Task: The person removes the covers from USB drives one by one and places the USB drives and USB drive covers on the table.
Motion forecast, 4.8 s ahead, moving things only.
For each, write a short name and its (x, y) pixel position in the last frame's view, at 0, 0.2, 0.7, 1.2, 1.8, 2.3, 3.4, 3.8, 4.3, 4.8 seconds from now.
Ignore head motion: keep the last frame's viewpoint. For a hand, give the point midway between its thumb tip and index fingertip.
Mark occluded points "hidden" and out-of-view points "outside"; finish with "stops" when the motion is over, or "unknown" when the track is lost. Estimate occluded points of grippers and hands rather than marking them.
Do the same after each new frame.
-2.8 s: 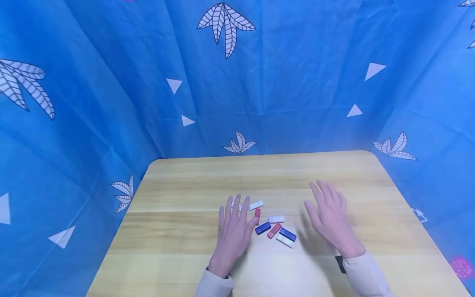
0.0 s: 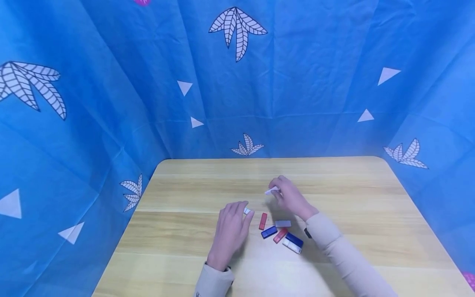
white USB drive: (273, 190) (275, 186) (271, 193) (270, 199) (269, 206) (285, 216) (324, 182) (323, 181) (323, 190) (324, 193)
white USB cap: (267, 192) (268, 189) hidden hidden (263, 202) hidden hidden hidden hidden hidden
left hand: (248, 209) (253, 205) (264, 197) (264, 198) (267, 205) unknown
right hand: (268, 193) (268, 188) (265, 196) (262, 200) (265, 214) (284, 224) (321, 183) (321, 183) (320, 192) (322, 196)

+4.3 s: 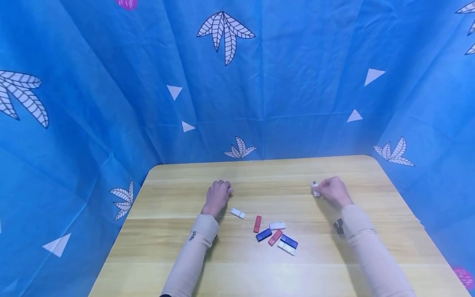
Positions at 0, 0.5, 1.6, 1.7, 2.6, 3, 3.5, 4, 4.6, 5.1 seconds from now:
red USB drive: (258, 223) (258, 223) (258, 223) (258, 223) (258, 223) (258, 223) (258, 223) (258, 223) (259, 222) (265, 205)
red USB cap: (256, 230) (256, 230) (256, 230) (256, 230) (256, 230) (256, 230) (256, 230) (256, 230) (259, 221) (261, 213)
left hand: (228, 191) (227, 195) (225, 193) (224, 192) (210, 200) (207, 211) (209, 220) (214, 224) (220, 225) (225, 219)
right hand: (313, 191) (316, 195) (321, 193) (320, 192) (307, 178) (289, 186) (269, 209) (256, 222) (253, 229) (259, 206)

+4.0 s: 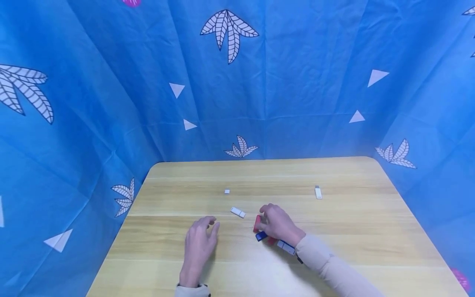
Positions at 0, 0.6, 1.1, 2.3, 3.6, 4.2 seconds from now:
red USB drive: (258, 222) (259, 221) (265, 205) (266, 201) (316, 187) (325, 171)
red USB cap: (256, 229) (259, 220) (261, 212) (259, 203) (230, 196) (233, 192)
left hand: (214, 223) (220, 223) (225, 217) (264, 204) (234, 198) (233, 192)
right hand: (255, 222) (253, 228) (259, 206) (267, 202) (312, 193) (324, 175)

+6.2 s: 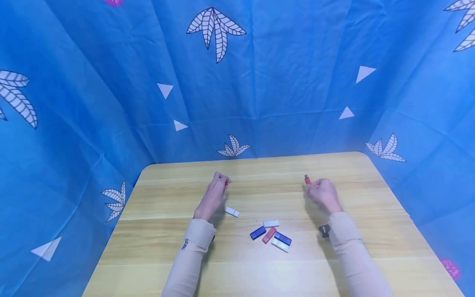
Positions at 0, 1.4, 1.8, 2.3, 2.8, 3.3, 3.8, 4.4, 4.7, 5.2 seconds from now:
red USB drive: (307, 181) (303, 191) stops
white USB drive: (272, 223) (272, 223) (272, 223) (272, 223) (272, 223) (272, 223) (272, 223) (271, 223) (272, 223) (273, 213)
white USB cap: (266, 224) (266, 224) (266, 224) (266, 224) (266, 224) (266, 224) (266, 224) (265, 223) (266, 223) (267, 212)
left hand: (225, 186) (226, 193) (227, 197) (225, 200) (225, 200) (220, 191) (211, 202) (216, 210) (217, 210) (221, 209)
right hand: (305, 190) (303, 197) (304, 194) (299, 195) (301, 196) (299, 190) (277, 206) (270, 224) (271, 225) (274, 219)

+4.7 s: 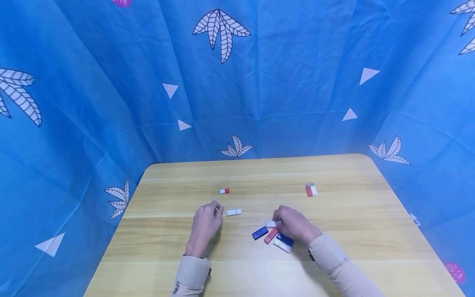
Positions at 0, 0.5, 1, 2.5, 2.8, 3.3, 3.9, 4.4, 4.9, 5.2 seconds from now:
white USB drive: (274, 224) (275, 214) (275, 200) (273, 204) (272, 205) (272, 203) (302, 177) (304, 179) (308, 181) (306, 186)
white USB cap: (268, 224) (269, 212) (268, 197) (263, 203) (263, 204) (262, 201) (243, 187) (231, 183) stops
left hand: (220, 210) (224, 208) (240, 194) (267, 205) (268, 207) (263, 204) (241, 187) (230, 183) stops
right hand: (274, 226) (277, 220) (274, 204) (269, 209) (270, 210) (271, 208) (301, 182) (303, 184) (307, 188) (305, 193)

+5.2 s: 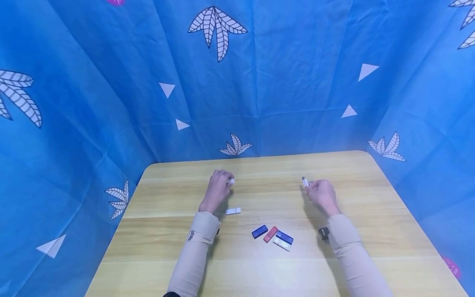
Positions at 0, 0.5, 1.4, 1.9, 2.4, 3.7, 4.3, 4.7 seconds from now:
left hand: (230, 182) (231, 189) (226, 195) (229, 198) (230, 196) (229, 198) stops

